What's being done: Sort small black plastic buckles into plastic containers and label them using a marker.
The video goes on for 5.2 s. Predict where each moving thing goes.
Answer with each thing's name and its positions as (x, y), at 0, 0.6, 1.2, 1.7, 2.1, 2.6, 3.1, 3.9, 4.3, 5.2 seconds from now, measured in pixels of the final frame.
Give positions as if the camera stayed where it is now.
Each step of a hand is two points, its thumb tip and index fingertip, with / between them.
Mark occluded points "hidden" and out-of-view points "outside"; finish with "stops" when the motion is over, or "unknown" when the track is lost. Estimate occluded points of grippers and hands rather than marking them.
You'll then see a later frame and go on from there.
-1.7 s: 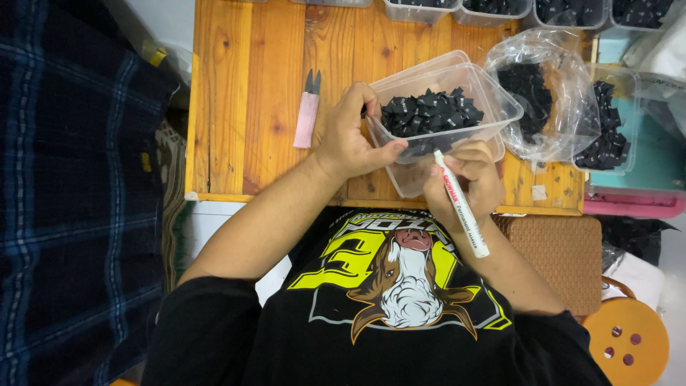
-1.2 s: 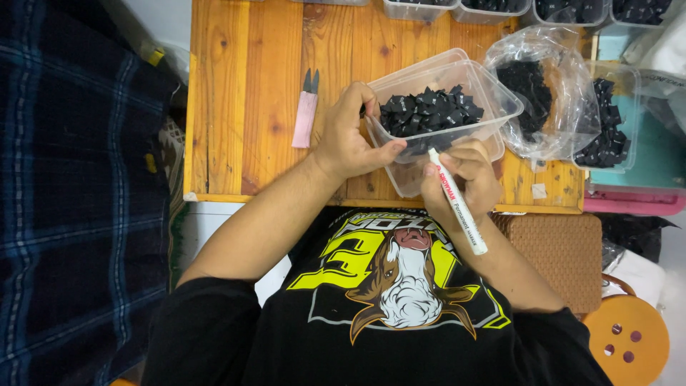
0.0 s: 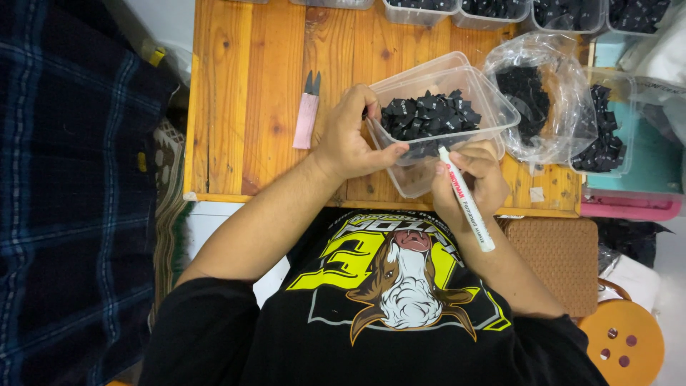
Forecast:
white permanent marker: (466, 198) (471, 203) (465, 200) (463, 198) (482, 207) (478, 201) (475, 201) (478, 200) (476, 200) (472, 201)
right hand: (440, 157)/(449, 159) (445, 163)/(455, 165) (439, 158)/(450, 161) (440, 157)/(451, 159) (459, 171)/(470, 171) (456, 164)/(469, 165) (451, 163)/(464, 163) (456, 164)/(469, 164) (454, 160)/(466, 162) (449, 161)/(461, 162)

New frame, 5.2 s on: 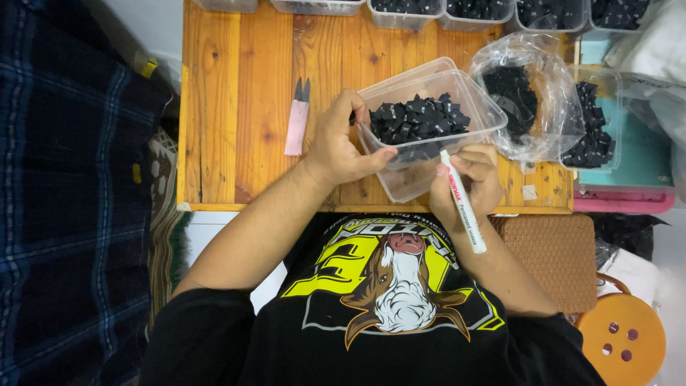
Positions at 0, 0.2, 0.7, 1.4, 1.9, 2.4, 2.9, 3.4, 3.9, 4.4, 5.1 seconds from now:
white permanent marker: (462, 199) (461, 202) (474, 203) (472, 198) (472, 200) (473, 197) (479, 202) (472, 197) (481, 200) (478, 195) (486, 199)
right hand: (438, 160)/(450, 161) (438, 162)/(449, 164) (453, 167)/(465, 167) (452, 160)/(464, 162) (448, 161)/(459, 162) (450, 156)/(460, 159) (455, 165)/(466, 165) (448, 158)/(460, 159) (457, 163)/(466, 163) (457, 158)/(468, 159) (462, 160)/(473, 162)

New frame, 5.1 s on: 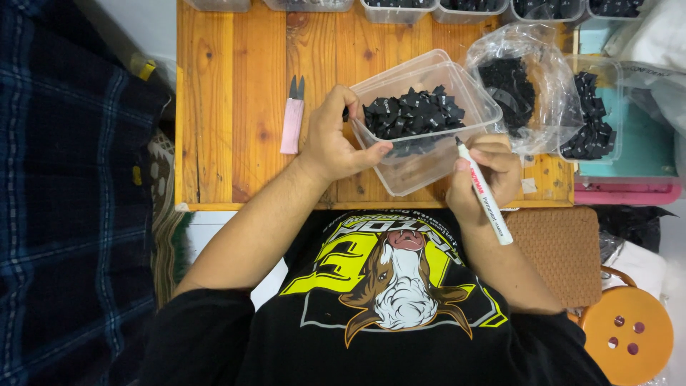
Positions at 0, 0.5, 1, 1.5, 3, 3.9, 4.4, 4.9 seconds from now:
black marker cap: (345, 114) (345, 114) (344, 115) (344, 114) (345, 114) (332, 103) stops
left hand: (390, 143)/(351, 118) (389, 142)/(350, 117) (389, 142)/(349, 118) (389, 143)/(349, 118) (390, 143)/(350, 117) (374, 134)/(339, 108) stops

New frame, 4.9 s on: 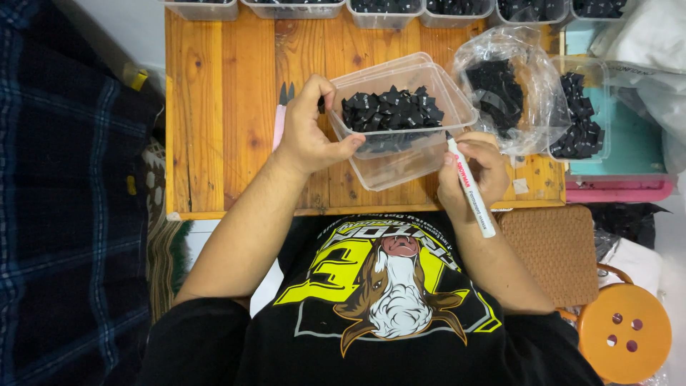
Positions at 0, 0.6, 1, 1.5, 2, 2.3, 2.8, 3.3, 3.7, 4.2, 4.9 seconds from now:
white permanent marker: (469, 184) (467, 183) (466, 183) (466, 182) (472, 189) (471, 184) (468, 181) (471, 181) (474, 181) (483, 194) (508, 181)
black marker cap: (320, 104) (321, 104) (321, 104) (321, 104) (322, 104) (322, 104) (321, 103) (320, 103) (321, 103) (321, 104) (344, 134)
left hand: (363, 135)/(325, 110) (363, 135)/(324, 109) (363, 135)/(324, 109) (363, 134)/(324, 109) (365, 134)/(327, 108) (365, 131)/(326, 107) (363, 132)/(324, 107) (363, 132)/(324, 107) (364, 132)/(325, 107) (364, 132)/(328, 108) (372, 152)/(334, 124)
right hand: (448, 149)/(459, 148) (446, 147)/(457, 146) (446, 145)/(455, 146) (445, 146)/(455, 146) (449, 151)/(460, 153) (452, 148)/(462, 150) (448, 143)/(459, 146) (453, 142)/(462, 146) (457, 143)/(465, 146) (465, 158)/(476, 157) (492, 145)/(513, 139)

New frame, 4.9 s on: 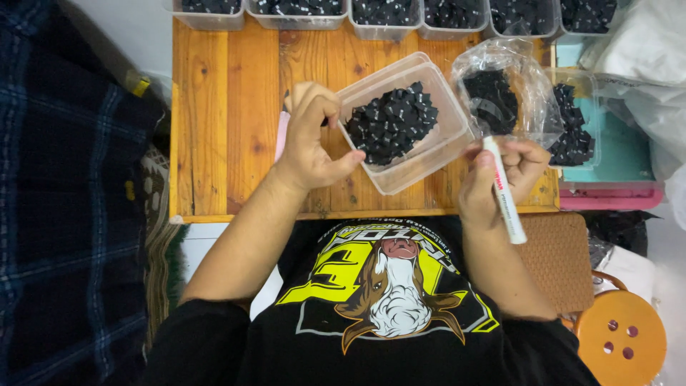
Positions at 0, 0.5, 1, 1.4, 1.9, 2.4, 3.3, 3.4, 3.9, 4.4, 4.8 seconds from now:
white permanent marker: (502, 186) (433, 209) (427, 206) (427, 208) (477, 188) (473, 173) (467, 184) (469, 185) (463, 183) (538, 176) (547, 150)
black marker cap: (343, 140) (361, 163) (389, 152) (411, 144) (438, 134) (460, 118) (463, 128) (466, 128) (459, 125) hidden hidden
clear plastic container of black pieces: (399, 120) (401, 118) (401, 118) (401, 118) (401, 118) (400, 121) (403, 102) (385, 87) (229, 82) (218, 106) (218, 106)
empty clear plastic container: (405, 125) (405, 125) (405, 125) (405, 125) (405, 125) (405, 125) (405, 125) (405, 125) (405, 125) (405, 125) (426, 135)
left hand: (371, 156)/(334, 130) (384, 163)/(385, 143) (398, 180)/(406, 156) (410, 190)/(399, 171) (373, 157)/(372, 119) (349, 118)/(335, 102) (338, 107)/(339, 99) (320, 93)/(325, 87) (180, 112)/(184, 106) (138, 132)/(125, 128) (370, 226)/(374, 179)
right hand: (486, 151)/(505, 145) (394, 196)/(403, 182) (387, 187)/(391, 180) (389, 190)/(394, 184) (453, 181)/(438, 163) (443, 152)/(446, 142) (428, 181)/(447, 155) (431, 181)/(449, 156) (433, 179)/(444, 156) (519, 150)/(528, 143) (516, 137)/(546, 120)

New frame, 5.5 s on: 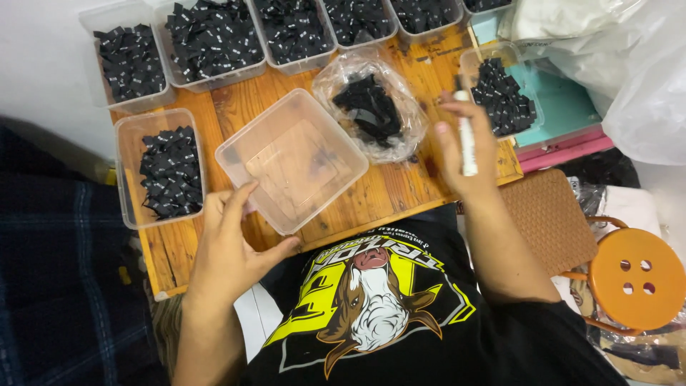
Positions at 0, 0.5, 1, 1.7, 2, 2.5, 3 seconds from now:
white permanent marker: (466, 133) (467, 138) (511, 82) (493, 32) (490, 40) (479, 31) (483, 27)
black marker cap: (459, 83) (493, 54) (525, 28) hidden hidden hidden hidden
clear plastic container of black pieces: (501, 91) (475, 88) (437, 97) stops
left hand: (296, 241)/(258, 184) (318, 228)/(255, 190) (313, 228)/(261, 194) (309, 229)/(259, 195) (307, 231)/(257, 197) (85, 150)/(50, 127) (78, 133)/(84, 121)
right hand: (440, 122)/(447, 106) (456, 131)/(456, 122) (492, 73)/(494, 62) (480, 33)/(485, 19) (473, 32)/(481, 22) (470, 25)/(477, 13) (475, 17)/(481, 9)

